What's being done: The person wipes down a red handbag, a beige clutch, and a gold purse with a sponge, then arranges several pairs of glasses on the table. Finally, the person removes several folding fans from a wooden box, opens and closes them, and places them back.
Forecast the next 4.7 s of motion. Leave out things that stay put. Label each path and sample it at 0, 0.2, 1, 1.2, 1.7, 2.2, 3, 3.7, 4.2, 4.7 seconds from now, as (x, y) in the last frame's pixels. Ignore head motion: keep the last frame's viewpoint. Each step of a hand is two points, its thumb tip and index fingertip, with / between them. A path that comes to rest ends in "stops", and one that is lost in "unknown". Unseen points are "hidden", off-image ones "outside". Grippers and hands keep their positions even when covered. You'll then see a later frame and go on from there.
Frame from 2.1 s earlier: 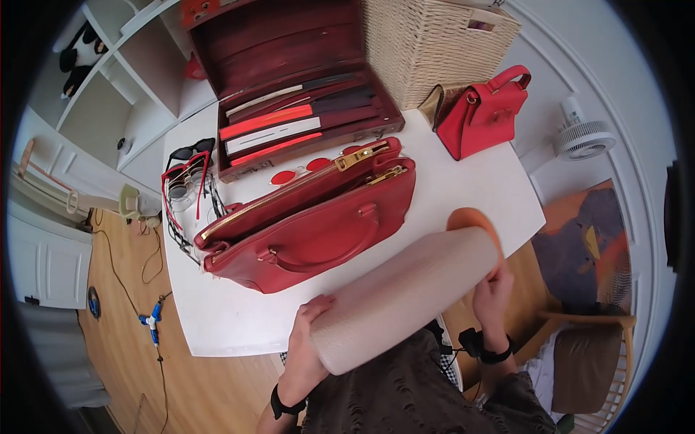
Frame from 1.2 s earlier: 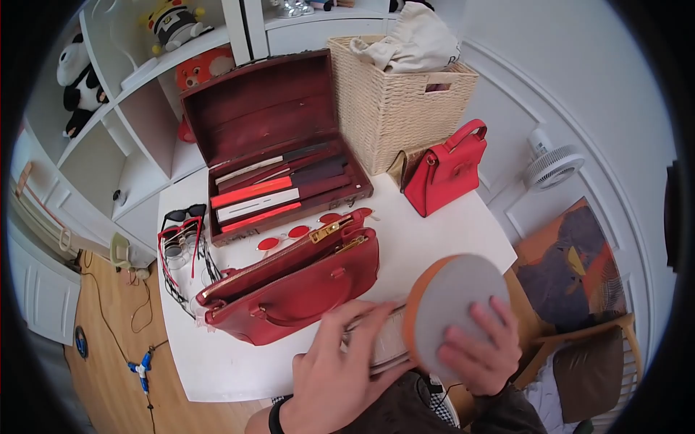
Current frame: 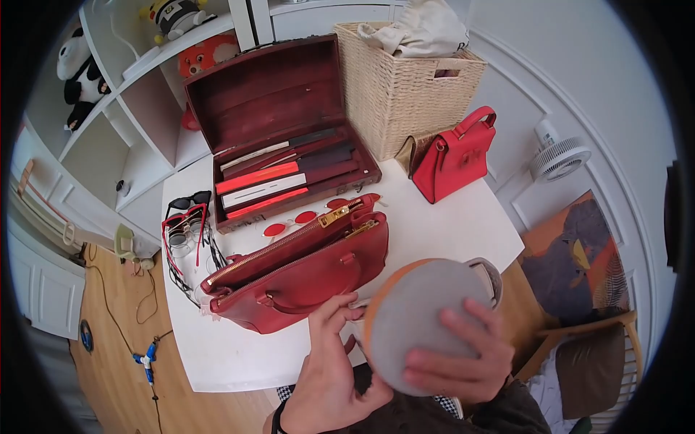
beige clutch: (483, 282) (373, 332) (416, 318) (425, 326) (388, 338) (361, 338) (342, 348) (352, 341) (361, 341) (419, 367)
round orange and gray sponge: (428, 325) (444, 320) (492, 292) (501, 286) (453, 300) (440, 293) (410, 328) (421, 324) (423, 348) (520, 287)
left hand: (396, 364)/(361, 303) (395, 371)/(360, 313) (368, 345)/(347, 305) (384, 356)/(363, 321) (393, 366)/(374, 327) (320, 369)/(310, 347) (336, 384)/(313, 340) (325, 376)/(310, 340) (337, 365)/(341, 345) (372, 394)/(334, 333)
right hand: (429, 366)/(415, 362) (435, 369)/(423, 363) (503, 320)/(509, 284) (511, 319)/(519, 283) (458, 325)/(461, 303) (445, 320)/(435, 305) (423, 355)/(407, 353) (432, 345)/(431, 326) (427, 366)/(437, 310) (497, 274)/(478, 275)

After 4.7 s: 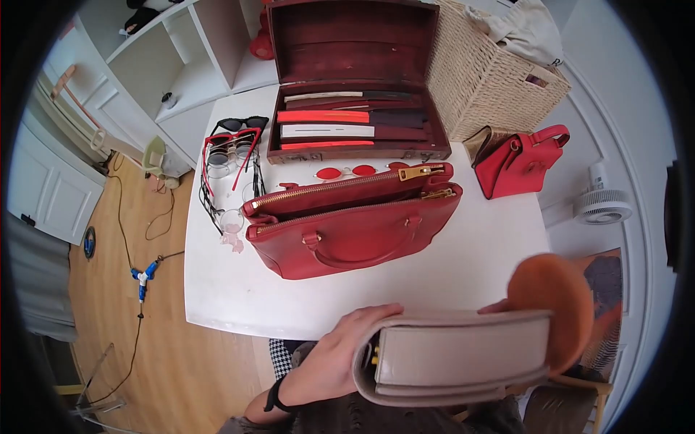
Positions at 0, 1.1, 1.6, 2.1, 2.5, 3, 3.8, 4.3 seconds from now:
beige clutch: (454, 356) (381, 305) (390, 300) (428, 285) (444, 284) (442, 278) (453, 275) (464, 263)
round orange and gray sponge: (554, 306) (486, 277) (489, 260) (461, 309) (497, 263) (501, 266) (538, 216) (464, 299)
left hand: (393, 373)/(381, 296) (426, 333)/(444, 296) (332, 344)/(334, 299) (379, 344)/(404, 314) (377, 347)/(419, 324) (391, 345)/(437, 316) (398, 344)/(441, 313) (414, 337)/(458, 305)
right hand: (537, 286)/(517, 282) (479, 310)/(496, 282) (482, 282)/(497, 254) (463, 320)/(478, 304) (491, 294)/(503, 263) (426, 311)/(453, 288) (533, 232)/(544, 216) (450, 323)/(459, 307)

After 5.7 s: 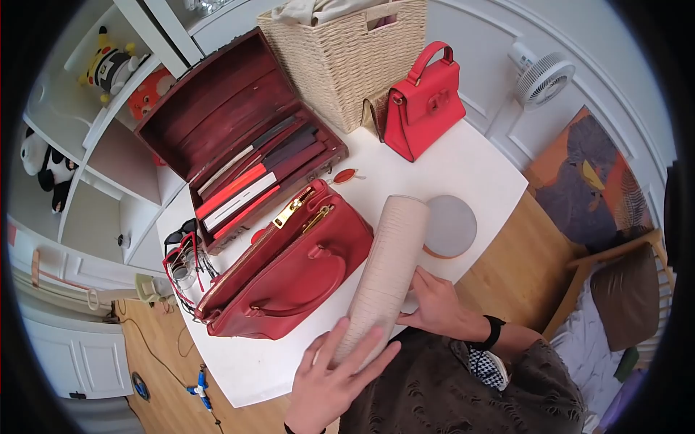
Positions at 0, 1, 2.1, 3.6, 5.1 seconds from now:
beige clutch: (384, 279) (382, 282) (384, 280) (359, 306) (380, 282)
round orange and gray sponge: (447, 227) (447, 227) (446, 201) (384, 288) (471, 175)
left hand: (365, 367)/(388, 346) (375, 363)/(394, 345) (352, 367)/(335, 347) (340, 382)/(324, 356) (329, 374)/(321, 336)
right hand: (395, 309)/(406, 285) (396, 314)/(407, 287) (465, 240)/(464, 205) (401, 318)/(394, 279) (467, 228)/(477, 192)

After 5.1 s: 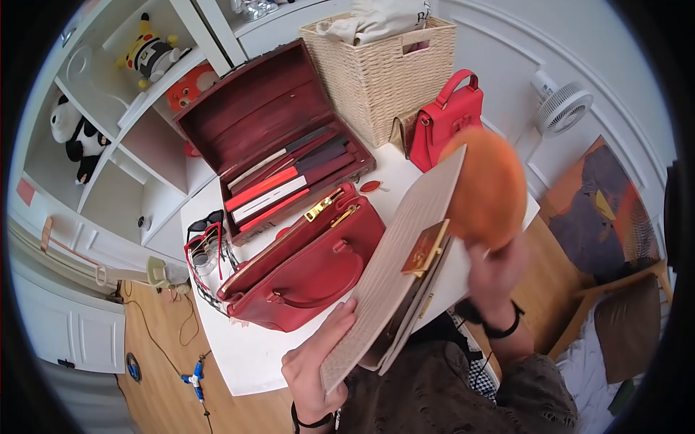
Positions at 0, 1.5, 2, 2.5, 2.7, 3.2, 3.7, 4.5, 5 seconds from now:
beige clutch: (400, 273) (412, 294) (405, 298) (398, 295) (393, 292) (383, 285) (368, 282) (380, 279) (386, 275)
round orange and gray sponge: (483, 190) (460, 221) stops
left hand: (345, 353)/(343, 317) (350, 362)/(373, 347) (377, 367)/(339, 321) (382, 350)/(325, 313) (375, 348)/(324, 315) (363, 340)/(319, 312) (363, 340)/(313, 306) (377, 341)/(317, 304) (390, 343)/(327, 302)
right hand: (477, 236)/(487, 205) (489, 262)/(466, 216) (437, 289)/(447, 239) (424, 308)/(457, 293) (409, 313)/(437, 306) (406, 312)/(418, 307) (407, 282)/(372, 253) (414, 291)/(374, 260) (420, 295)/(384, 271)

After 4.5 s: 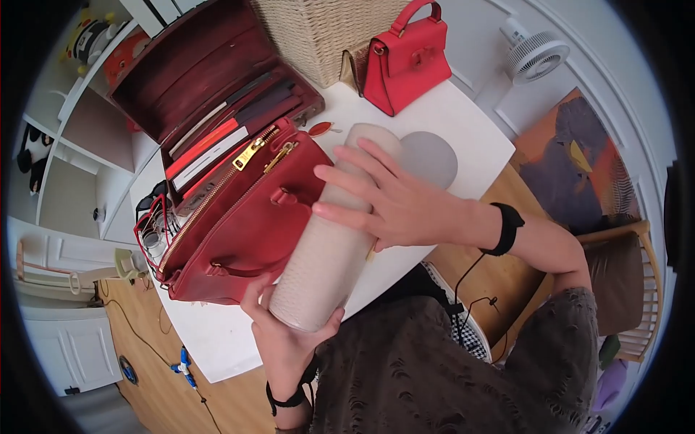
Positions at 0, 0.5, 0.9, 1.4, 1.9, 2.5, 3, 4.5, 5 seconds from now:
beige clutch: (335, 233) (342, 227) (347, 237) (344, 255) (359, 250) (367, 237) (355, 214) (270, 291) (272, 295)
left hand: (341, 310)/(262, 273) (356, 311)/(272, 269) (340, 320)/(283, 285) (351, 322)/(280, 293) (371, 347)/(307, 306) (357, 347)/(323, 247) (347, 338)/(301, 261) (231, 350)/(208, 311) (261, 362)/(204, 320)
right hand: (379, 244)/(321, 209) (387, 248)/(335, 222) (368, 252)/(341, 253) (383, 265)/(346, 251) (390, 268)/(395, 237) (395, 265)/(397, 247) (423, 262)/(390, 191) (439, 64)/(438, 34) (435, 44)/(428, 7)

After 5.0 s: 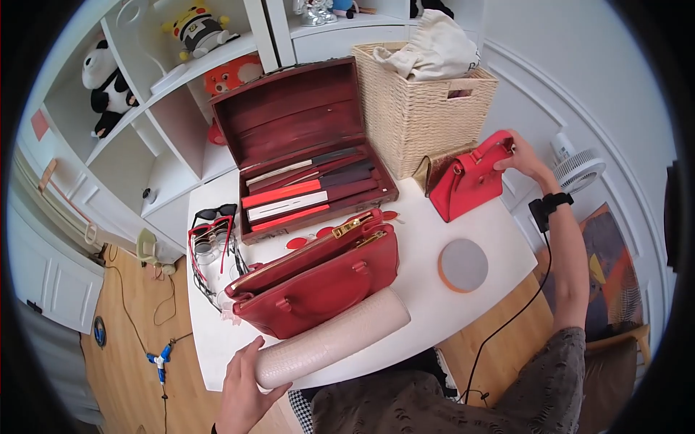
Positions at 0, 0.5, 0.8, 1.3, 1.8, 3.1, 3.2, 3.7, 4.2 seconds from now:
beige clutch: (332, 337) (328, 335) (328, 338) (327, 334) (330, 316) (338, 309) stops
round orange and gray sponge: (463, 265) (463, 265) (463, 265) (463, 265) (463, 265) (463, 265) (463, 265) (463, 265) (463, 250)
small bright red handbag: (470, 181) (476, 186) (490, 188) (506, 258) (470, 306) (414, 329) (412, 328) (415, 326) (410, 322)
large dark red zippered handbag: (317, 277) (317, 277) (317, 277) (317, 277) (310, 270) (311, 255) stops
left hand: (289, 387)/(259, 340) (291, 380)/(250, 334) (296, 382)/(250, 338) (300, 379)/(247, 339) (305, 362)/(256, 330) (308, 371)/(252, 360) (319, 377)/(277, 367) (379, 370)/(350, 331) (374, 352)/(367, 316)
right hand: (496, 167)/(499, 131) (503, 188)/(501, 161) (518, 188)/(519, 166) (547, 259)/(556, 232) (508, 289)/(506, 278) (443, 319)/(432, 287) (440, 320)/(430, 286) (451, 330)/(437, 266) (482, 267)/(473, 237)

